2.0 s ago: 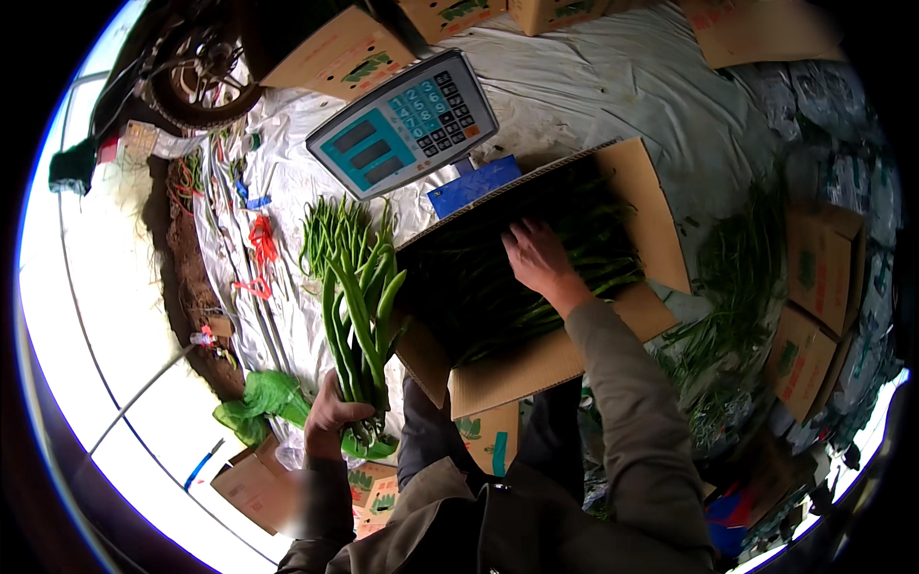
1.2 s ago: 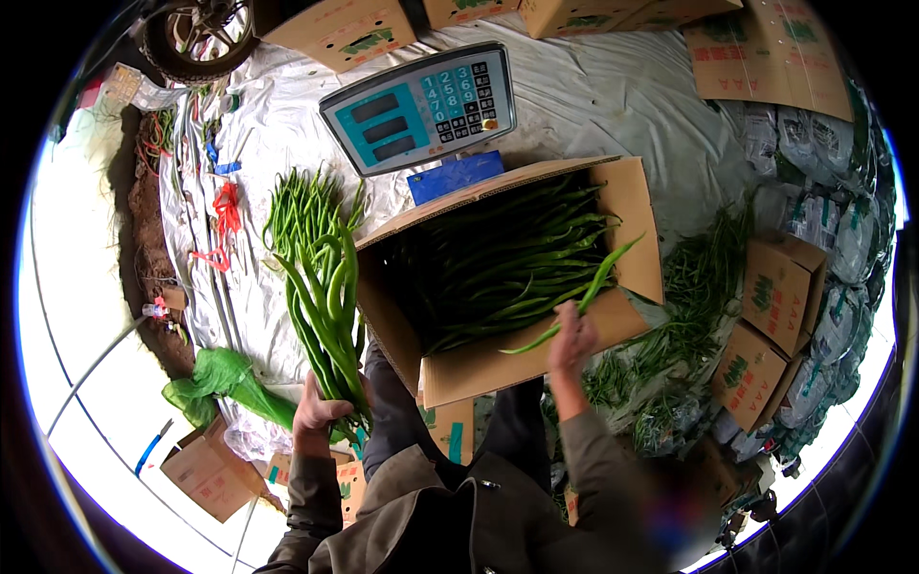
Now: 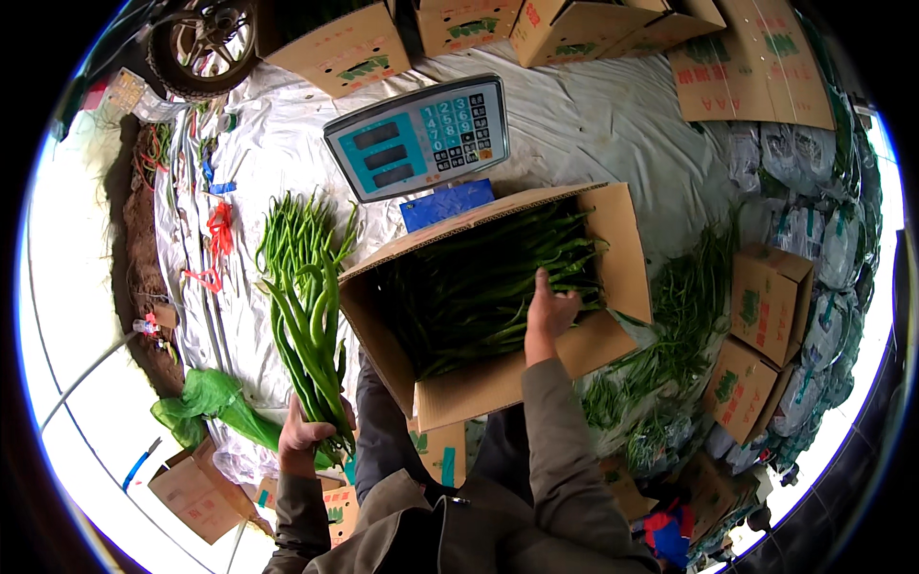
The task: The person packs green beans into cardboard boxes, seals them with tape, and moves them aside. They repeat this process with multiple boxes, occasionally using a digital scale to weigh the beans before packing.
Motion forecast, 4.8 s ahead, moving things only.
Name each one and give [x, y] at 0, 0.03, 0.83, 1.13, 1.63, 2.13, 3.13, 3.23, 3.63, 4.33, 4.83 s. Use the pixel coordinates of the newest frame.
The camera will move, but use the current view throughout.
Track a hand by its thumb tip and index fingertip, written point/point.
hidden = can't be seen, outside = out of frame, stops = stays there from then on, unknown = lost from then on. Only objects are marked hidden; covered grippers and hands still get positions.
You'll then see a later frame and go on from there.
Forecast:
bunch of long green peppers: [309, 344] [311, 344] [325, 357] [302, 354] [267, 291] [296, 289] hidden hidden hidden hidden hidden
bunch of long green peppers: hidden hidden hidden hidden hidden hidden [610, 350] [644, 377] [557, 498] [358, 387] [343, 417]
left hand: [335, 432]/[341, 392] [335, 431]/[340, 391] [342, 438]/[345, 397] [322, 429]/[325, 392] [282, 320]/[282, 310] [282, 287]/[287, 280] [249, 333]/[246, 325] [313, 343]/[281, 307] [507, 487]/[559, 426] [393, 448]/[407, 403] [384, 473]/[392, 428]
right hand: [544, 269]/[572, 290] [549, 260]/[583, 285] [561, 244]/[574, 261] [569, 250]/[593, 264] [606, 250]/[610, 252] [620, 267]/[614, 259] [680, 370]/[702, 373] [696, 402]/[717, 409] [525, 487]/[584, 461] [566, 311]/[554, 284] [558, 317]/[551, 287]

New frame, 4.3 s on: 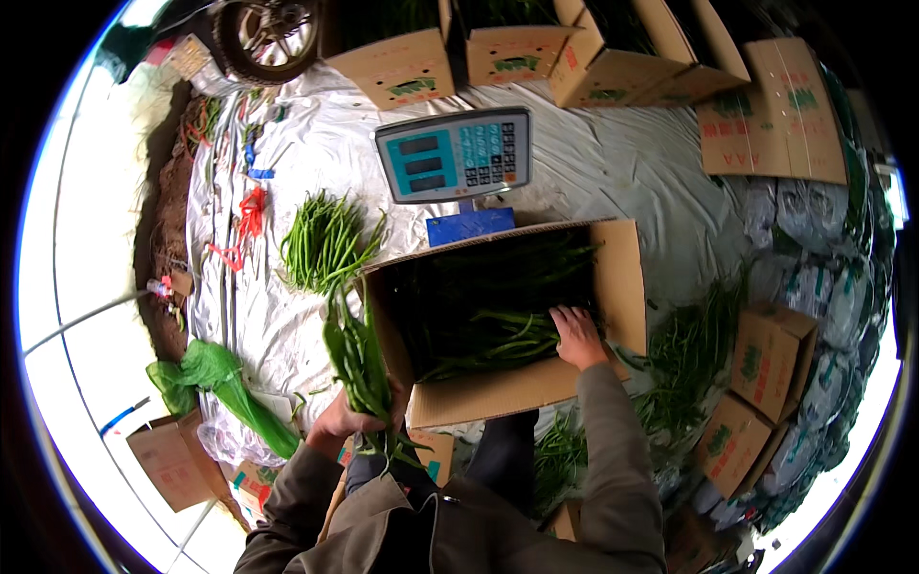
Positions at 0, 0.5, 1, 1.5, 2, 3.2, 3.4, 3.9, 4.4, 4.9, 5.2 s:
bunch of long green peppers: [359, 366] [339, 394] [327, 402] [308, 401] [292, 403] [303, 380] [306, 357] [267, 349] [318, 332] [300, 266] [320, 250]
small bunch of green peppers: hidden [508, 332] [520, 337] [522, 330] [545, 322] [353, 472] [346, 425] [347, 425] [362, 390] [317, 282] [331, 260]
left hand: [382, 428]/[402, 389] [369, 453]/[384, 412] [359, 456]/[370, 413] [341, 455]/[351, 414] [327, 456]/[336, 408] [308, 427]/[340, 409] [330, 399]/[353, 402] [303, 425]/[329, 377] [333, 372]/[343, 350] [330, 271]/[326, 266] [292, 260]/[288, 251]
right hand: [564, 335]/[554, 308] [555, 340]/[552, 311] [554, 337]/[549, 315] [565, 328]/[559, 308] [578, 319]/[576, 313] [343, 484]/[327, 495] [324, 419]/[310, 417] [302, 407]/[277, 408] [323, 357]/[317, 355] [317, 258]/[309, 249] [303, 317]/[305, 307]

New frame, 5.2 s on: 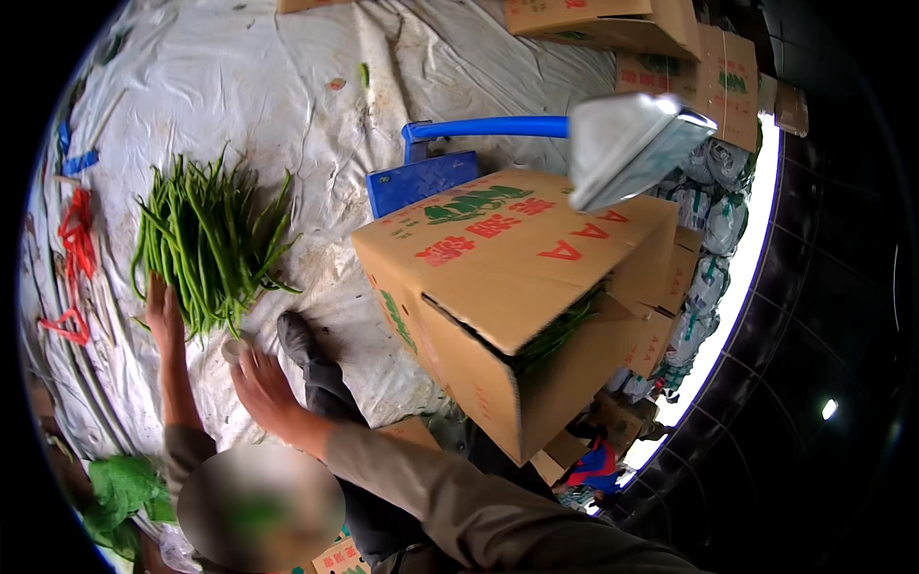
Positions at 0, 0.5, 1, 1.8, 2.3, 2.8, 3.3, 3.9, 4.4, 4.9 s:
three long green peppers: hidden hidden hidden [564, 427] [531, 479] [502, 504] [479, 518] [474, 531] [474, 568] outside
single long green pepper: hidden hidden [643, 316] [643, 316] [643, 316] [579, 307] hidden hidden hidden hidden
bunch of long green peppers: hidden hidden hidden hidden hidden hidden hidden hidden [531, 320] [568, 338]
left hand: [160, 285]/[146, 271] [268, 444]/[260, 431] [387, 465]/[383, 455] [556, 471]/[546, 445] [577, 454]/[571, 444] [547, 473]/[544, 463] [526, 486]/[524, 470] [520, 498]/[520, 487] [521, 530]/[522, 519] [557, 543]/[556, 534]
right hand: [233, 386]/[227, 368] [539, 401]/[539, 380] [520, 347]/[510, 331] [572, 422]/[578, 405] [593, 344]/[595, 325] [584, 310]/[593, 300] [509, 358]/[506, 335] [510, 343]/[509, 313] [521, 337]/[516, 313] [549, 356]/[545, 346]

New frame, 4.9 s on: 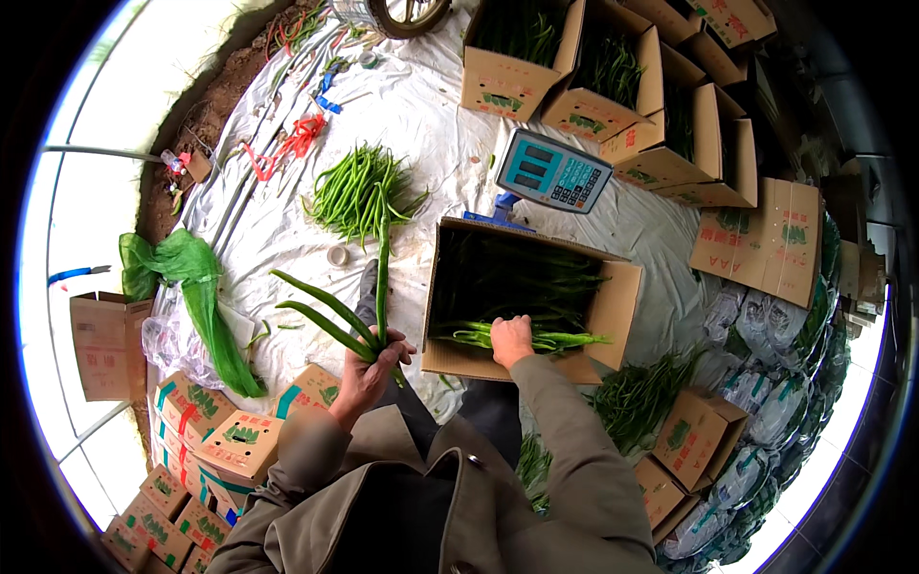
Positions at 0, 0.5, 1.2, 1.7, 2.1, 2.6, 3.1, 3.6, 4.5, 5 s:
three long green peppers: [352, 321] [334, 289] [540, 288] [550, 339] [518, 336] [547, 322] [555, 327] [545, 264] [455, 287] [364, 305]
bunch of long green peppers: [524, 339] [558, 322] [602, 304] [584, 330] [572, 330] [595, 310] [601, 314] [621, 320] [618, 313] [399, 309]
left hand: [395, 345]/[401, 339] [383, 320]/[390, 307] [539, 343]/[548, 329] [521, 364]/[530, 352] [485, 361]/[487, 363] [543, 345]/[536, 346] [562, 357]/[550, 368] [575, 268]/[594, 287] [447, 328]/[465, 321] [374, 323]/[397, 322]
right hand: [505, 345]/[504, 332] [571, 349]/[578, 333] [624, 301]/[606, 288] [573, 334]/[575, 318] [556, 341]/[557, 325] [595, 320]/[585, 305] [594, 340]/[580, 319] [597, 354]/[605, 317] [569, 359]/[593, 325] [382, 326]/[389, 311]

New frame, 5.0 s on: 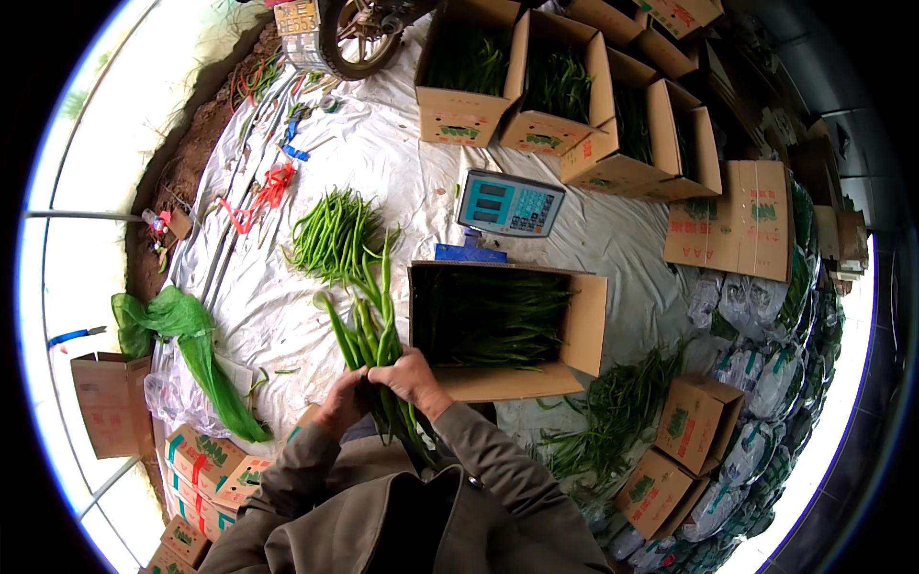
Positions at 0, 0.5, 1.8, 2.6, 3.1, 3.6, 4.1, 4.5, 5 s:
three long green peppers: [352, 352] [328, 328] hidden hidden hidden hidden hidden hidden hidden
bunch of long green peppers: [383, 352] [348, 315] [328, 233] hidden hidden hidden hidden hidden hidden
left hand: [363, 367]/[383, 363] [350, 343]/[354, 327] [309, 229]/[305, 217] [476, 322]/[487, 316] [512, 352]/[527, 337] [502, 344]/[529, 314] [504, 335]/[524, 320] [501, 328]/[521, 315] [502, 327]/[522, 315]
right hand: [370, 369]/[375, 355] [348, 313]/[355, 320] [299, 265]/[308, 256] [471, 345]/[464, 347] [501, 327]/[498, 331] [489, 337]/[501, 340] [522, 328]/[523, 331] [517, 329]/[518, 330] [529, 325]/[534, 329]

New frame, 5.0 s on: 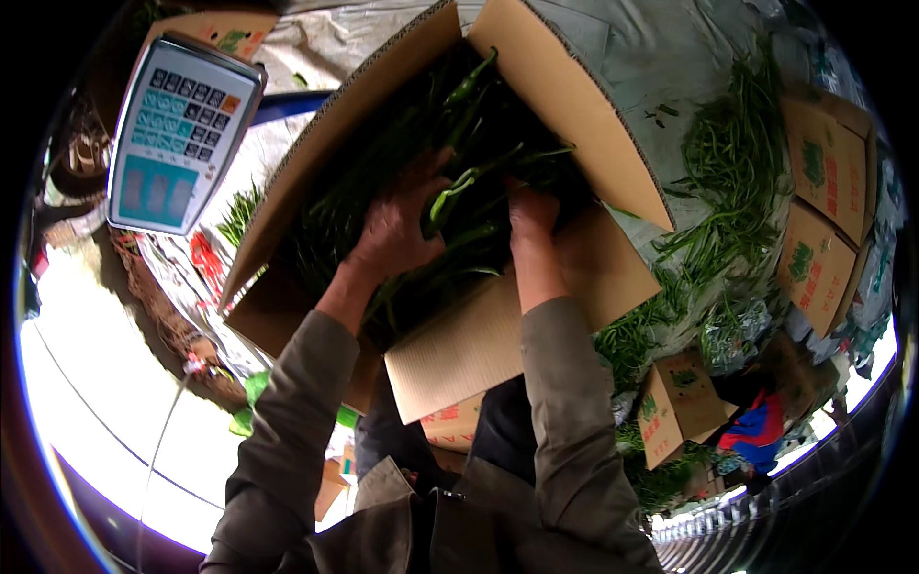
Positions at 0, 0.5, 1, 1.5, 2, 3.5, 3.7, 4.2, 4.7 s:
large bunch of curved green peppers: hidden hidden [508, 227] [511, 240] [549, 300] [717, 511] [717, 520] [692, 543] [631, 500]
left hand: [435, 229]/[449, 183] [441, 225]/[457, 183] [437, 225]/[452, 183] [429, 236]/[443, 192] [423, 231]/[427, 180] [708, 512]/[730, 473] [736, 518]/[739, 487] [717, 533]/[715, 526] [643, 503]/[632, 494]
right hand: [503, 165]/[525, 155] [499, 163]/[515, 146] [496, 173]/[507, 154] [503, 204]/[532, 191] [576, 269]/[614, 265] [717, 528]/[715, 518] [705, 537]/[700, 529] [668, 555]/[661, 553] [602, 513]/[600, 508]

